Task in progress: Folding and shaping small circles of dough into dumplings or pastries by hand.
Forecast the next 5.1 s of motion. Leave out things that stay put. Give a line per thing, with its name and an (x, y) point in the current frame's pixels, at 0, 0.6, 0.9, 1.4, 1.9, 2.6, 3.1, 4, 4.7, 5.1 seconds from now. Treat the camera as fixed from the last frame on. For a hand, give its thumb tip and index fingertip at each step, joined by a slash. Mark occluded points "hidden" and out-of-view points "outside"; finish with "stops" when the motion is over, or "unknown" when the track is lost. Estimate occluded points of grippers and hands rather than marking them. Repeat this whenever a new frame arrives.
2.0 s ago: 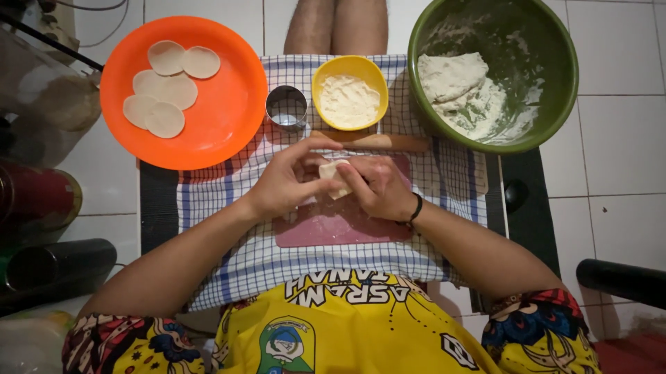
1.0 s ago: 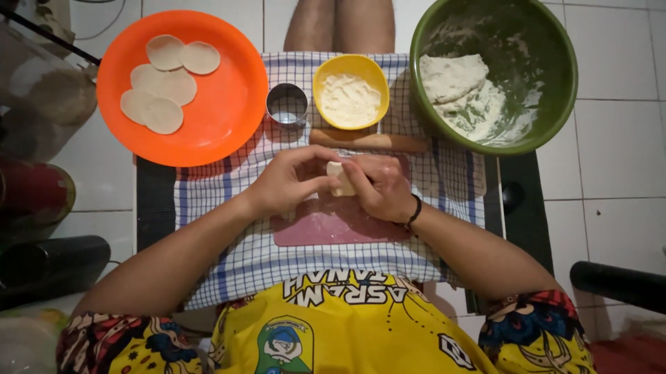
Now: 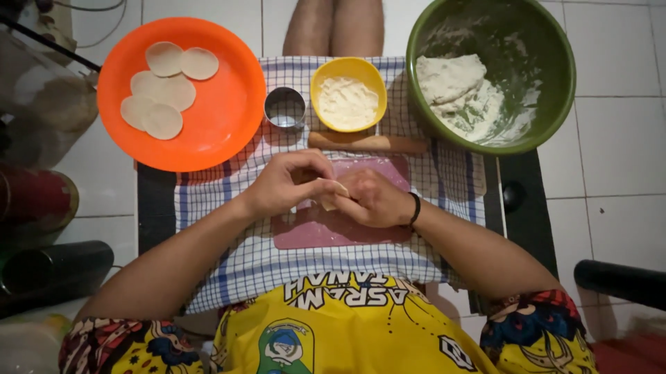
small flat dough circle: (333, 194) (332, 164) (330, 173) (325, 170) (323, 188) (323, 176) (323, 176) (331, 166) (297, 129) (354, 137)
left hand: (335, 189)/(332, 185) (325, 157)/(325, 155) (334, 175)/(330, 173) (329, 170)/(326, 171) (331, 172)/(329, 174) (335, 179)/(322, 176) (328, 169)/(323, 176) (335, 167)/(340, 158) (292, 169)/(279, 132) (346, 149)/(343, 122)
right hand: (329, 197)/(345, 210) (332, 173)/(342, 189) (330, 177)/(340, 196) (335, 173)/(339, 192) (322, 200)/(348, 202) (328, 182)/(338, 190) (327, 187)/(341, 198) (325, 175)/(348, 190) (292, 133)/(306, 158) (343, 146)/(354, 162)

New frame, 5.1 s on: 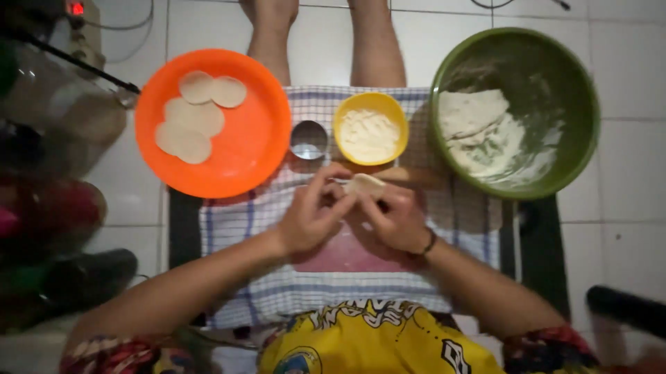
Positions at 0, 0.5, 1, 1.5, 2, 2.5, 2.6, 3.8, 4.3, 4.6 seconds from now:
small flat dough circle: (365, 187) (420, 178) (372, 178) (350, 179) (358, 171) (356, 173) (356, 173) (341, 169) (348, 178) (346, 177)
left hand: (358, 200)/(355, 175) (427, 203)/(421, 164) (373, 198)/(370, 164) (354, 193)/(352, 171) (356, 183)/(358, 164) (352, 175)/(360, 167) (352, 175)/(359, 168) (341, 176)/(345, 157) (353, 181)/(350, 175) (350, 175)/(345, 185)
right hand: (355, 195)/(366, 208) (411, 181)/(411, 182) (368, 186)/(371, 189) (350, 187)/(361, 197) (350, 179)/(368, 195) (352, 184)/(354, 181) (352, 184)/(354, 181) (342, 180)/(341, 167) (351, 187)/(355, 181) (351, 187)/(355, 182)

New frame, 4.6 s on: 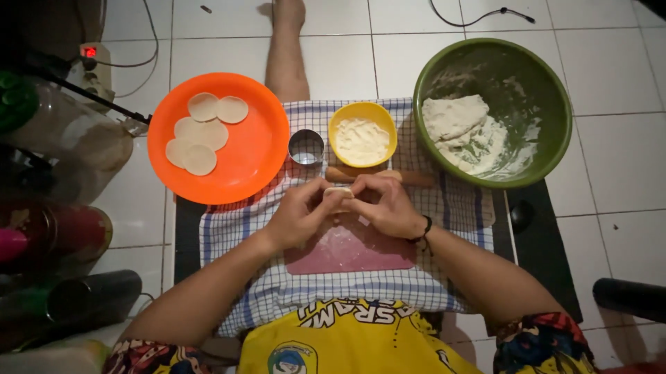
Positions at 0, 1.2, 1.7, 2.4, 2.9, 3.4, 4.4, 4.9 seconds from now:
small flat dough circle: (338, 196) (335, 197) (337, 203) (335, 193) (340, 200) (338, 202) (337, 206) (338, 221)
left hand: (342, 195)/(337, 204) (344, 206)/(337, 207) (343, 213)/(338, 213) (340, 194)/(339, 202) (335, 191)/(341, 200) (335, 188)/(339, 197) (335, 191)/(336, 191) (342, 202)/(344, 205)
right hand: (344, 206)/(348, 201) (339, 220)/(337, 183) (342, 207)/(342, 198) (345, 198)/(348, 198) (342, 208)/(358, 221) (338, 215)/(352, 223) (342, 205)/(358, 225) (341, 211)/(357, 229)

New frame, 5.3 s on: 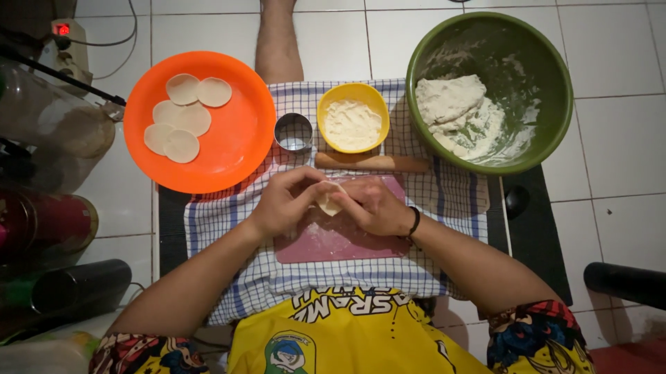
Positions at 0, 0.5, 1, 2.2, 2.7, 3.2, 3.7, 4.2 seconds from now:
small flat dough circle: (330, 198) (331, 200) (335, 180) (331, 191) (333, 196) (334, 195) (334, 188) (337, 186)
left hand: (326, 186)/(329, 185) (335, 196)/(331, 196) (336, 189)/(333, 179) (327, 188)/(324, 184) (329, 186)/(329, 187) (329, 191)/(328, 185) (381, 267)/(388, 266) (435, 266)/(440, 254)
right hand: (331, 195)/(350, 214) (325, 207)/(348, 214) (334, 189)/(349, 206) (334, 190)/(332, 174) (335, 192)/(337, 185) (335, 187)/(335, 182) (336, 179)/(336, 176) (336, 176)/(336, 173)

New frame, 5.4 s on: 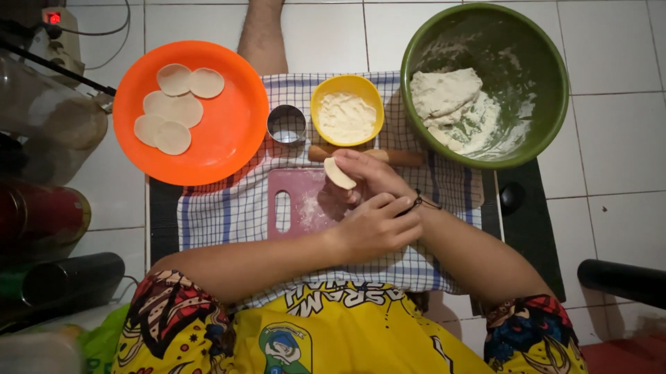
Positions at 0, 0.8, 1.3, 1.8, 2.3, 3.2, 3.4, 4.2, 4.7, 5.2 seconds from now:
small flat dough circle: (338, 173) (337, 174) (337, 174) (338, 174) (338, 173) (332, 183) (328, 201) (322, 209) (334, 202) (339, 184)
left hand: (418, 224)/(425, 221) (414, 222)/(421, 218) (414, 225)/(418, 221) (415, 224)/(418, 225) (415, 225)/(421, 221) (418, 220)/(439, 212) (423, 218)/(437, 208) (415, 228)/(422, 215) (348, 195)/(348, 154) (334, 181)/(334, 182)
right hand: (343, 157)/(337, 163) (341, 157)/(334, 162) (341, 156)/(334, 162) (341, 158)/(336, 161) (342, 156)/(336, 160) (336, 165)/(332, 165) (328, 186)/(326, 181) (320, 206)/(319, 196) (332, 194)/(333, 182) (337, 174)/(336, 165)

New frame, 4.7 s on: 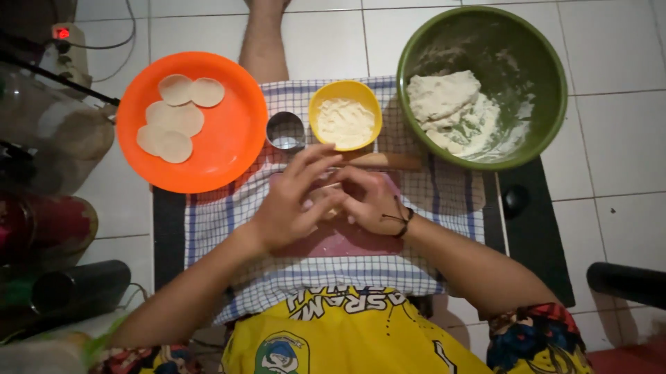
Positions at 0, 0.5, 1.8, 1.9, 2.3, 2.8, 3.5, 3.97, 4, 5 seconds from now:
small flat dough circle: (329, 206) (334, 187) (323, 181) (324, 182) (330, 173) (331, 176) (328, 184) (323, 188) (323, 188) (326, 200)
left hand: (343, 198)/(342, 158) (329, 185)/(330, 185) (316, 172)/(321, 173) (315, 169)/(320, 171) (328, 194)/(327, 169) (326, 185)/(330, 171) (319, 178)/(327, 184) (322, 183)/(329, 180) (323, 184)/(329, 179) (325, 184)/(330, 188)
right hand: (327, 197)/(328, 185) (332, 177)/(330, 168) (317, 218)/(312, 162) (322, 205)/(320, 163) (327, 182)/(328, 162) (330, 177)/(328, 169) (324, 182)/(329, 181) (321, 189)/(338, 202) (322, 190)/(337, 202) (319, 199)/(343, 212)

